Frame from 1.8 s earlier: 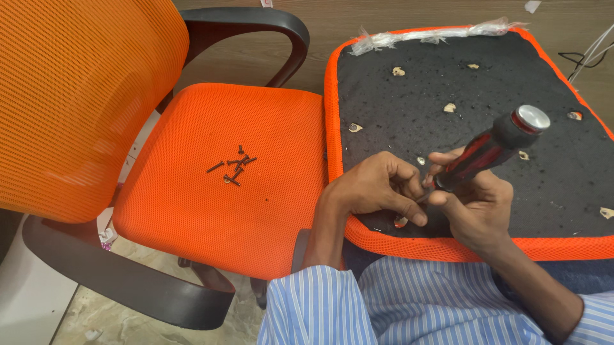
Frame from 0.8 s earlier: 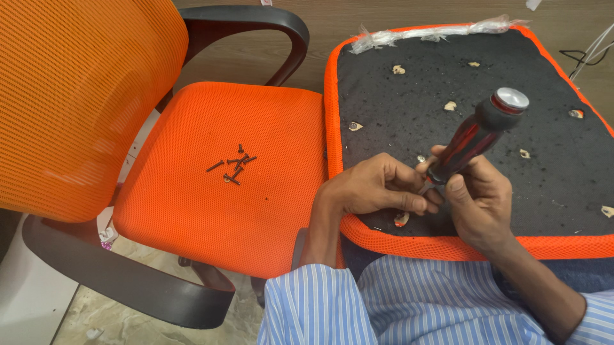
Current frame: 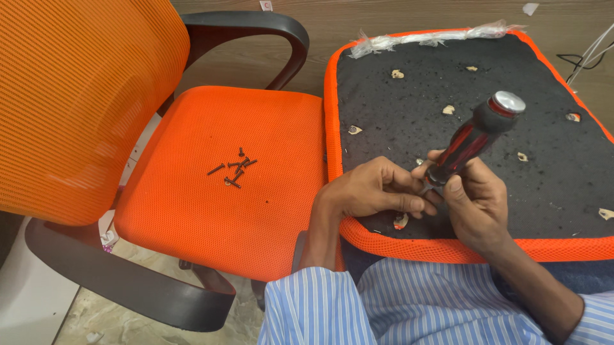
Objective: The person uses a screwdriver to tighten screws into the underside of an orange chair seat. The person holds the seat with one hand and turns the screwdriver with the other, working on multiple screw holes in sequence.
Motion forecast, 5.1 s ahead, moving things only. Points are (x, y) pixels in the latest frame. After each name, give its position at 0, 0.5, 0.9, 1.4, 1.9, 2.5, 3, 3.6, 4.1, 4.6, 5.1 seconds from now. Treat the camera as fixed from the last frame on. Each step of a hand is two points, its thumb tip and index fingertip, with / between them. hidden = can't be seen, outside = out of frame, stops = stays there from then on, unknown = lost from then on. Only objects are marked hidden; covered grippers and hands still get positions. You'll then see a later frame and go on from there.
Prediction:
left hand: (423, 209)/(430, 203) (422, 215)/(421, 204) (421, 211)/(423, 205) (421, 212)/(426, 202) (420, 215)/(419, 202) (420, 215)/(422, 203) (417, 218)/(421, 205) (412, 223)/(417, 210) (415, 209)/(420, 199) (416, 217)/(409, 204) (417, 202)/(429, 192)
right hand: (455, 181)/(435, 161) (446, 187)/(442, 159) (447, 193)/(436, 156) (455, 183)/(430, 164) (442, 190)/(453, 151) (452, 186)/(439, 146) (450, 183)/(439, 158) (444, 185)/(445, 153) (449, 199)/(429, 163) (429, 198)/(431, 172) (450, 186)/(421, 162)

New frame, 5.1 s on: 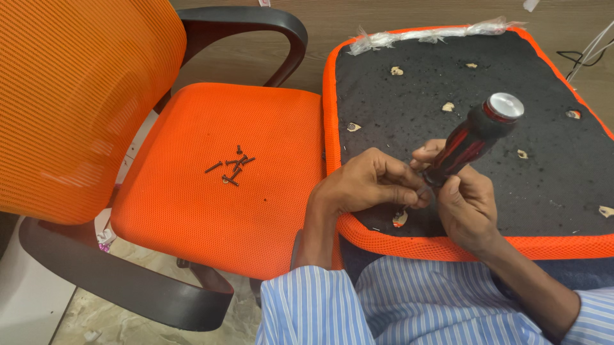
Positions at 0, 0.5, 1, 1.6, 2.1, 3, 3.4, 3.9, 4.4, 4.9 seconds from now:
red and black screwdriver: (461, 148) (469, 143) (468, 148) (468, 157) (468, 148) (467, 151) (469, 155) (466, 163) (475, 145) (466, 154)
left hand: (418, 201)/(430, 190) (419, 204)/(429, 187) (423, 204)/(429, 193) (421, 209)/(433, 200) (420, 211)/(429, 201) (416, 212)/(427, 201) (418, 212)/(434, 198) (416, 213)/(424, 200) (417, 209)/(426, 196) (414, 214)/(424, 200)
right hand: (451, 184)/(422, 161) (449, 184)/(443, 154) (439, 191)/(444, 156) (447, 188)/(432, 159) (448, 179)/(443, 146) (449, 190)/(441, 149) (454, 184)/(438, 155) (438, 195)/(438, 160) (448, 196)/(445, 147) (453, 186)/(433, 156)

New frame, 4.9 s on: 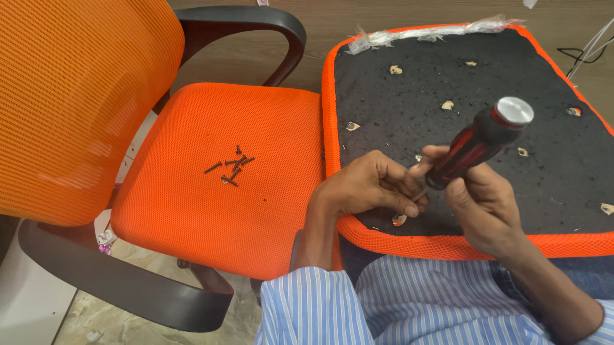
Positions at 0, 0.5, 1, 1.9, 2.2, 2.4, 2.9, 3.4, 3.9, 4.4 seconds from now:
red and black screwdriver: (465, 153) (471, 161) (465, 156) (462, 156) (458, 156) (447, 164) (456, 162) (464, 153) (456, 145) (450, 155)
left hand: (414, 213)/(423, 200) (416, 218)/(427, 203) (414, 213)/(427, 213) (413, 211)/(427, 211) (414, 216)/(425, 209) (411, 219)/(420, 207) (409, 216)/(428, 207) (413, 216)/(423, 206) (413, 211)/(425, 209) (411, 220)/(415, 205)
right hand: (452, 186)/(432, 155) (451, 194)/(438, 161) (447, 193)/(432, 152) (444, 200)/(439, 152) (441, 190)/(436, 152) (437, 196)/(424, 157) (438, 191)/(435, 157) (431, 191)/(447, 147) (443, 183)/(434, 141) (436, 193)/(429, 154)

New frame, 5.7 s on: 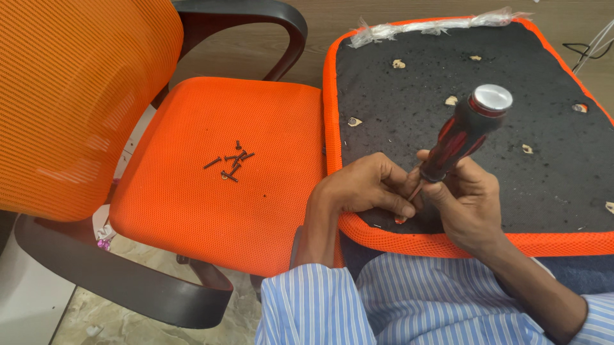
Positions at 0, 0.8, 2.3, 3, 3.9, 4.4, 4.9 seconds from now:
red and black screwdriver: (455, 143) (461, 143) (374, 155) (266, 177) (268, 174) (276, 169) (298, 163)
black screw: hidden hidden (282, 152) (208, 156) (216, 152) (217, 147) (241, 146)
left hand: (411, 214)/(412, 208) (412, 217)/(417, 206) (301, 156)/(306, 144) (209, 157)/(208, 141) (208, 156)/(198, 139) (212, 151)/(207, 135) (253, 144)/(249, 130)
right hand: (426, 183)/(421, 161) (423, 188)/(435, 161) (382, 166)/(379, 146) (274, 202)/(270, 166) (276, 197)/(275, 167) (286, 194)/(286, 166) (306, 183)/(309, 159)

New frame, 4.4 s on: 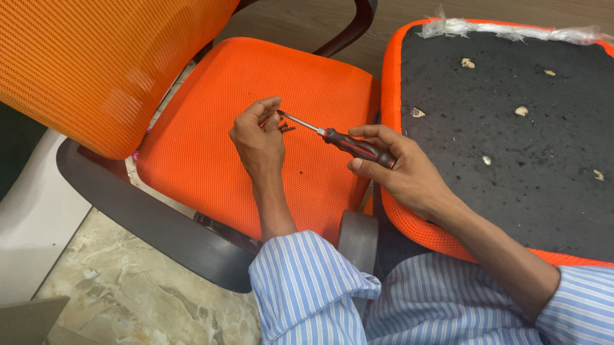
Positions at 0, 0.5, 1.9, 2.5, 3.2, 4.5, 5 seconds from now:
red and black screwdriver: (345, 143) (372, 140) (497, 118) (530, 113) (574, 130) (584, 142) outside
orange seat cushion with black underside: (523, 140) (523, 140) (544, 142) (548, 127) (563, 121) (553, 137) (549, 136)
black screw: (279, 112) (305, 115) (292, 154) stops
left hand: (277, 115)/(275, 97) (319, 115)/(318, 101) (430, 107)/(409, 120) (435, 123)/(408, 127) (551, 190)/(510, 185) (427, 121)/(378, 116) (415, 147)/(364, 133)
right hand: (353, 170)/(353, 143) (378, 161)/(382, 138) (506, 135)/(520, 124) (543, 131)/(561, 118) (579, 145)/(603, 133) (591, 154)/outside outside

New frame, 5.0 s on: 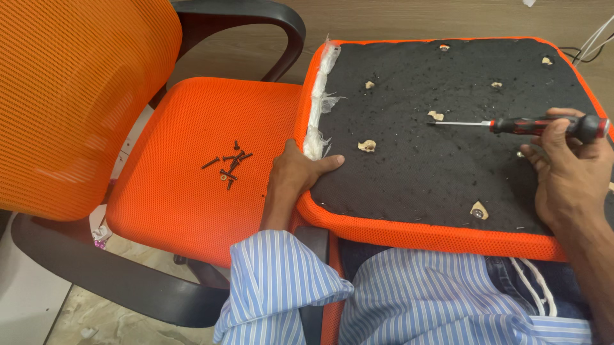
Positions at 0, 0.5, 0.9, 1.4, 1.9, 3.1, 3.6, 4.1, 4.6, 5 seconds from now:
red and black screwdriver: (518, 126) (551, 141) (586, 172) (587, 184) (576, 175) (571, 168) (588, 181) (576, 165) (576, 174) (575, 168)
orange seat cushion with black underside: (459, 132) (463, 135) (469, 139) stops
left hand: (341, 160)/(299, 152) (349, 167)/(300, 150) (474, 207)/(472, 183) (506, 227)/(501, 214) (507, 225)/(496, 223) (488, 216)/(488, 219) (488, 213)/(495, 215) (488, 221)/(493, 216) (488, 226)/(484, 218) (491, 224)/(492, 218)
right hand: (555, 122)/(555, 118) outside/(597, 126) outside/(609, 168) outside/(601, 175) outside/(563, 180) (556, 191)/(551, 158) (580, 200)/(580, 162) (557, 178)/(552, 160) (568, 198)/(533, 181) (553, 185)/(569, 156)

